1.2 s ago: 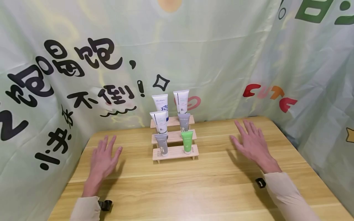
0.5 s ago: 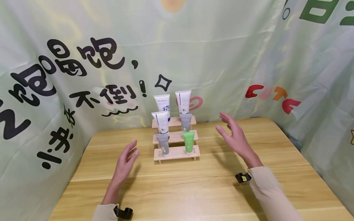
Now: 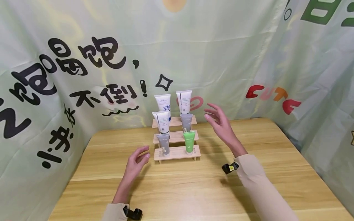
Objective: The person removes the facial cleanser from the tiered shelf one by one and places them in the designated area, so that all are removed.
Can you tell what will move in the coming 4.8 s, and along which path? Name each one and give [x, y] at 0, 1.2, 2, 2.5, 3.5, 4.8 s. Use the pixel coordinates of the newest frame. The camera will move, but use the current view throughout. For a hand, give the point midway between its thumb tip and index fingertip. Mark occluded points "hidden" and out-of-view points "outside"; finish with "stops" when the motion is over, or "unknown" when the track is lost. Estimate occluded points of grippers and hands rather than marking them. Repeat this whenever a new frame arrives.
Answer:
white tube with green cap: [184, 105] [184, 105] [186, 105] [201, 107] [214, 124] [207, 135]
left hand: [152, 152] [159, 156] stops
right hand: [210, 110] [191, 99] [191, 100] [207, 100] [223, 115] [212, 127]

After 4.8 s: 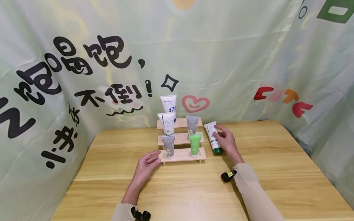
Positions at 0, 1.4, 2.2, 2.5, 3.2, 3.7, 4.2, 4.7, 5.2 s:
white tube with blue band: [170, 109] [170, 109] [170, 109] [170, 109] [170, 109] [170, 109] [170, 109] [171, 108] [178, 99]
right hand: [218, 129] [221, 131] [222, 118] [221, 113] [194, 100] [179, 96] [175, 102] [175, 103] [184, 91]

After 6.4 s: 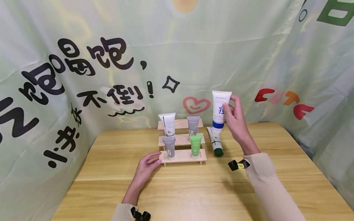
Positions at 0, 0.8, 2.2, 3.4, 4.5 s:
white tube with blue band: [220, 111] [232, 131] [231, 140] stops
right hand: [229, 100] [241, 121] [237, 131] [239, 135] [226, 127]

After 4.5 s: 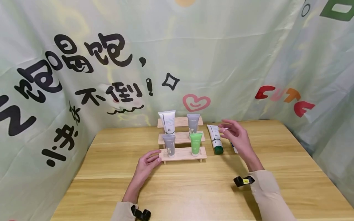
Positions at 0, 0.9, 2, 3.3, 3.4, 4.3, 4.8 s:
gray tube with white cap: [193, 125] [193, 125] [203, 121] [229, 129] [234, 128] [251, 134] [252, 138]
right hand: [226, 125] [202, 122] [208, 121] [237, 125] [240, 123] [257, 130] [257, 135]

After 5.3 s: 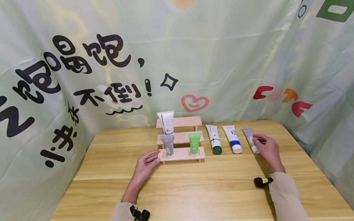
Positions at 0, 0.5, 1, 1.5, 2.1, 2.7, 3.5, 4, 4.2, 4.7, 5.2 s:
white tube with green cap: [168, 125] [168, 125] [168, 125] [168, 125] [168, 125] [168, 125] [168, 126] [167, 125] [167, 125] [173, 118] [190, 109]
right hand: [258, 137] [261, 135] [254, 128] [235, 128] [217, 126] [190, 117] [172, 117] [170, 121] [170, 122] [176, 112] [194, 99]

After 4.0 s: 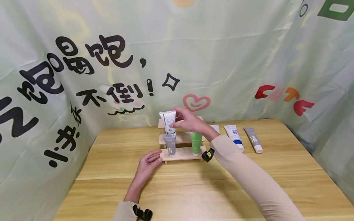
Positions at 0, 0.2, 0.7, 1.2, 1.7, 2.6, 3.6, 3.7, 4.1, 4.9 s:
white tube with green cap: [169, 125] [169, 125] [175, 118] [192, 109] [209, 112] [225, 134] [226, 167] [227, 169] [226, 175] [229, 176]
right hand: [172, 121] [172, 121] [178, 112] [196, 99] [214, 99] [231, 121] [229, 154] [229, 157] [226, 163] [231, 166]

